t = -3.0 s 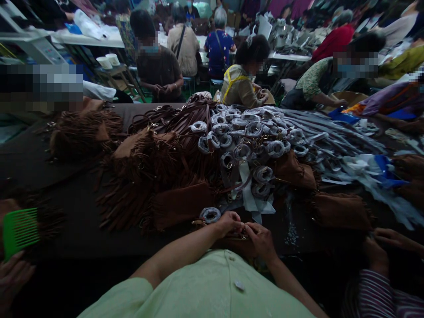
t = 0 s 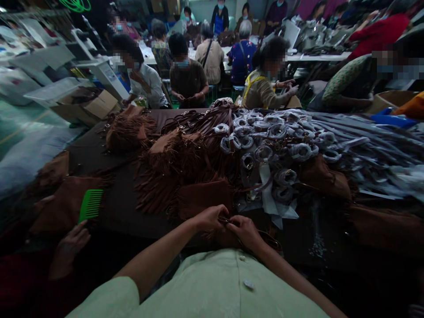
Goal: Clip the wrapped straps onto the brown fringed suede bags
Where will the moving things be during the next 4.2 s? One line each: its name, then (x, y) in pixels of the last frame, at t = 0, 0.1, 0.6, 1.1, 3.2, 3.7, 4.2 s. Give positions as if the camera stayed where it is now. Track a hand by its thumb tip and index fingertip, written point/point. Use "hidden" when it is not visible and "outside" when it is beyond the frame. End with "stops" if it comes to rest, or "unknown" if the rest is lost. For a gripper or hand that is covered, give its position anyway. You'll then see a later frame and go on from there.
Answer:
brown fringed suede bag: (235, 239) (239, 239) (243, 242) (246, 240) hidden hidden hidden
brown fringed suede bag: (204, 198) (204, 198) (204, 198) (204, 198) (204, 198) (206, 197) (222, 184)
left hand: (224, 231)/(228, 215) (227, 231)/(228, 215) (235, 225)/(235, 225) (230, 219)/(230, 221) (201, 212)/(197, 211) (211, 211)/(214, 208) (206, 197)/(208, 191)
right hand: (228, 225)/(228, 225) (232, 223)/(230, 225) (241, 225)/(239, 226) unknown

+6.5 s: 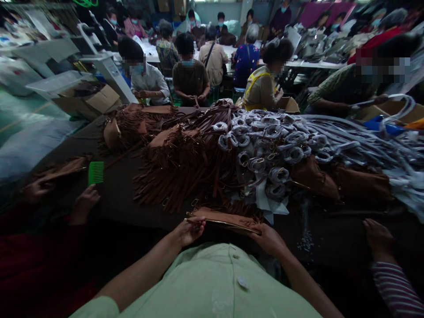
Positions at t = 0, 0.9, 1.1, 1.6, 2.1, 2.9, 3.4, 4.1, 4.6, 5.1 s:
brown fringed suede bag: (227, 222) (225, 220) (224, 224) (224, 226) (224, 225) (235, 216) (233, 215) (228, 220) (225, 220) (224, 221)
left hand: (204, 219)/(202, 220) (236, 236)/(238, 238) (237, 242)/(239, 244) unknown
right hand: (250, 232)/(249, 232) (252, 227)/(251, 227) (252, 240)/(252, 238) (255, 235)/(253, 236) (256, 234)/(253, 233) (296, 210)/(294, 210) (297, 207)/(294, 208) (253, 227)/(252, 230) (249, 228)/(249, 230) (247, 227)/(248, 229)

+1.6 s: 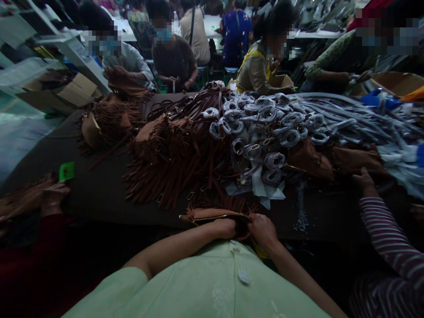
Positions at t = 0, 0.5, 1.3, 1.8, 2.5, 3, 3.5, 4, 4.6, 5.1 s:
brown fringed suede bag: (220, 218) (220, 217) (229, 209) (228, 208) (223, 213) (220, 213) (219, 214) (221, 213) stops
right hand: (251, 223)/(250, 224) (253, 223)/(250, 222) (292, 194)/(290, 194) (292, 191)/(290, 192) (249, 217)/(248, 220) (245, 218)/(245, 220) (243, 217)/(244, 220) (261, 221)/(255, 217) (275, 200)/(274, 198) (270, 199)/(269, 197)

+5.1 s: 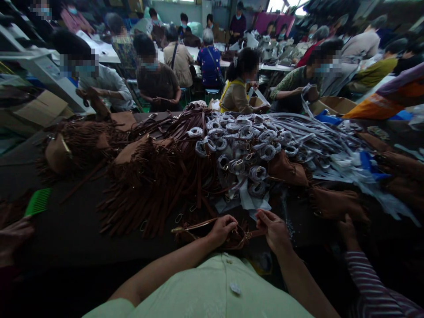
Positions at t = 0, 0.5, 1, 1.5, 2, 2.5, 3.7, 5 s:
coiled strap in white wrap: (237, 166) (237, 166) (237, 166) (237, 166) (237, 166) (237, 166) (223, 176) (204, 218)
left hand: (237, 224)/(237, 225) (238, 229)/(233, 224) (239, 231)/(234, 227) (239, 232)/(233, 229) (237, 227)/(231, 224) (233, 219)/(230, 219) (226, 185)/(224, 184) (229, 220)/(231, 217)
right hand: (258, 214)/(257, 211) (239, 228)/(236, 227) (237, 231)/(235, 233) (239, 234)/(236, 234) (243, 223)/(242, 225) (231, 223)/(230, 229) (237, 230)/(238, 236) (231, 221)/(234, 227)

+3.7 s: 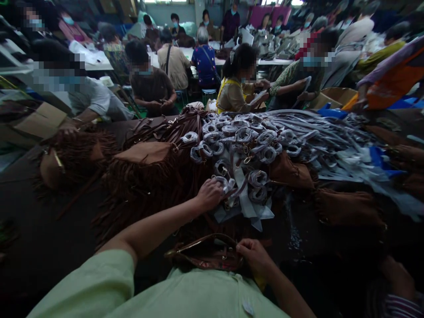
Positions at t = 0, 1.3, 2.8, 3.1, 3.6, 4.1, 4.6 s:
brown fringed suede bag: (211, 252) (209, 257) (208, 258) (207, 260) (207, 263) stops
coiled strap in white wrap: (220, 185) (202, 231) (202, 231) (202, 231) (202, 231) (202, 231) (207, 236)
left hand: (222, 196)/(221, 193) (228, 234)/(230, 230) (234, 233)/(233, 233) (233, 236)/(233, 235) (233, 241)/(234, 240) (233, 244)/(232, 245) (211, 234)/(213, 232)
right hand: (236, 246)/(238, 253) (230, 237)/(233, 243) (236, 231)/(236, 229) (236, 232)/(236, 230) (234, 238)/(234, 237) (233, 243)/(231, 244) (231, 244)/(229, 244)

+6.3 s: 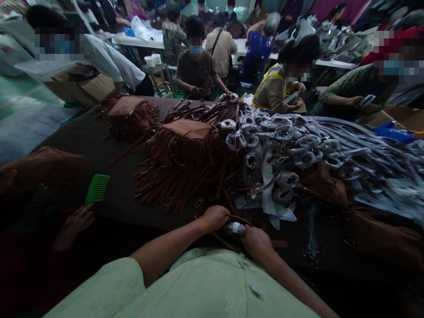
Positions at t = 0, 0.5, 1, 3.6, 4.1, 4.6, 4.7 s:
coiled strap in white wrap: (235, 229) (232, 238) hidden hidden hidden hidden hidden
brown fringed suede bag: (189, 132) (189, 132) (189, 132) (187, 130) (189, 136) (204, 177) (205, 182)
left hand: (229, 218)/(230, 219) (198, 241)/(205, 232) (208, 230)/(205, 218) (193, 138)/(192, 144) (195, 142)/(196, 148) (207, 191)/(207, 202) (198, 193)/(197, 203)
right hand: (245, 237)/(245, 235) (242, 241)/(240, 235) (212, 228)/(212, 228) unknown

